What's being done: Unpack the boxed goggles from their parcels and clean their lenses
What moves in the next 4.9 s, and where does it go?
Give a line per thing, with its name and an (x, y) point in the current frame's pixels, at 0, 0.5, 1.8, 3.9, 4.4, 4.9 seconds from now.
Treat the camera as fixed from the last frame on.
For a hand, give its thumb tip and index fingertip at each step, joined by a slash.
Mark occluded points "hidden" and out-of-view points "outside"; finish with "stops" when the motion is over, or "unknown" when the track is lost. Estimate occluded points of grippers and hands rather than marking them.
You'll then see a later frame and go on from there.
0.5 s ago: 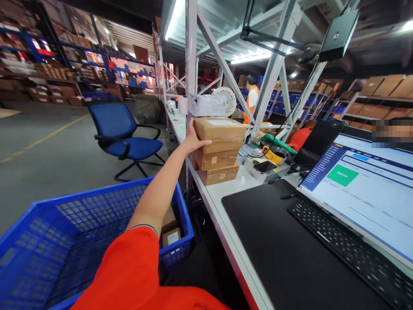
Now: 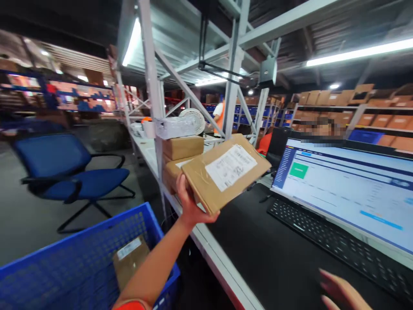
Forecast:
small taped cardboard parcel: (226, 172) (282, 221) (277, 226) (252, 159) (242, 159) (247, 155)

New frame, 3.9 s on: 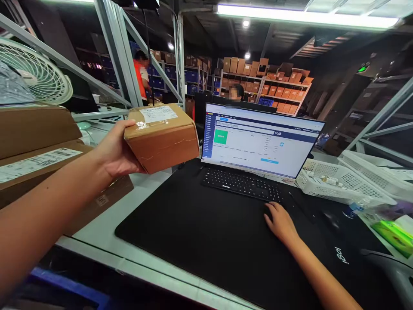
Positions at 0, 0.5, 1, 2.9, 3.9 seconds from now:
small taped cardboard parcel: (163, 136) (149, 138) (153, 131) (221, 235) (216, 228)
slim black utility knife: (299, 205) (299, 205) (299, 205) (299, 205) (236, 210)
left hand: (139, 121)/(152, 129) (129, 118)/(139, 131) (138, 112)/(149, 123) (189, 236)/(228, 197) (199, 240)/(194, 227)
right hand: (267, 212)/(264, 204) (249, 188)/(253, 182) (249, 192)/(248, 187) (304, 208)/(302, 209) (249, 212)/(239, 210)

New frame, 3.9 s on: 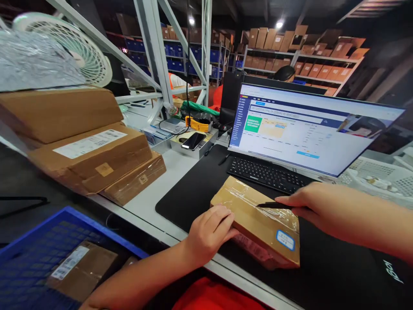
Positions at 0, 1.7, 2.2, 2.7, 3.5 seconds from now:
slim black utility knife: (276, 206) (247, 195) (282, 201) (322, 207) (264, 187)
left hand: (239, 231)/(235, 218) (259, 247)/(236, 221) (256, 241)/(244, 198) (250, 242)/(241, 206) (258, 223)/(236, 210)
right hand: (297, 212)/(283, 207) (258, 205)/(252, 203) unknown

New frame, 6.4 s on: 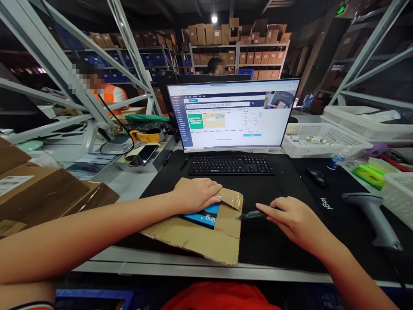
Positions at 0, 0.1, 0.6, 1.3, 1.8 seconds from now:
small taped cardboard parcel: (201, 220) (201, 223) (181, 203) (193, 204) (186, 210)
slim black utility knife: (254, 214) (260, 198) (296, 199) (208, 249) (282, 192)
left hand: (220, 197)/(220, 189) (220, 194)/(219, 191) (173, 178)/(172, 154) (171, 186)/(164, 188) (144, 201)/(136, 187)
right hand: (273, 213)/(257, 204) (275, 200)/(263, 192) (302, 209)/(293, 191) (239, 249)/(211, 242) (286, 197)/(280, 198)

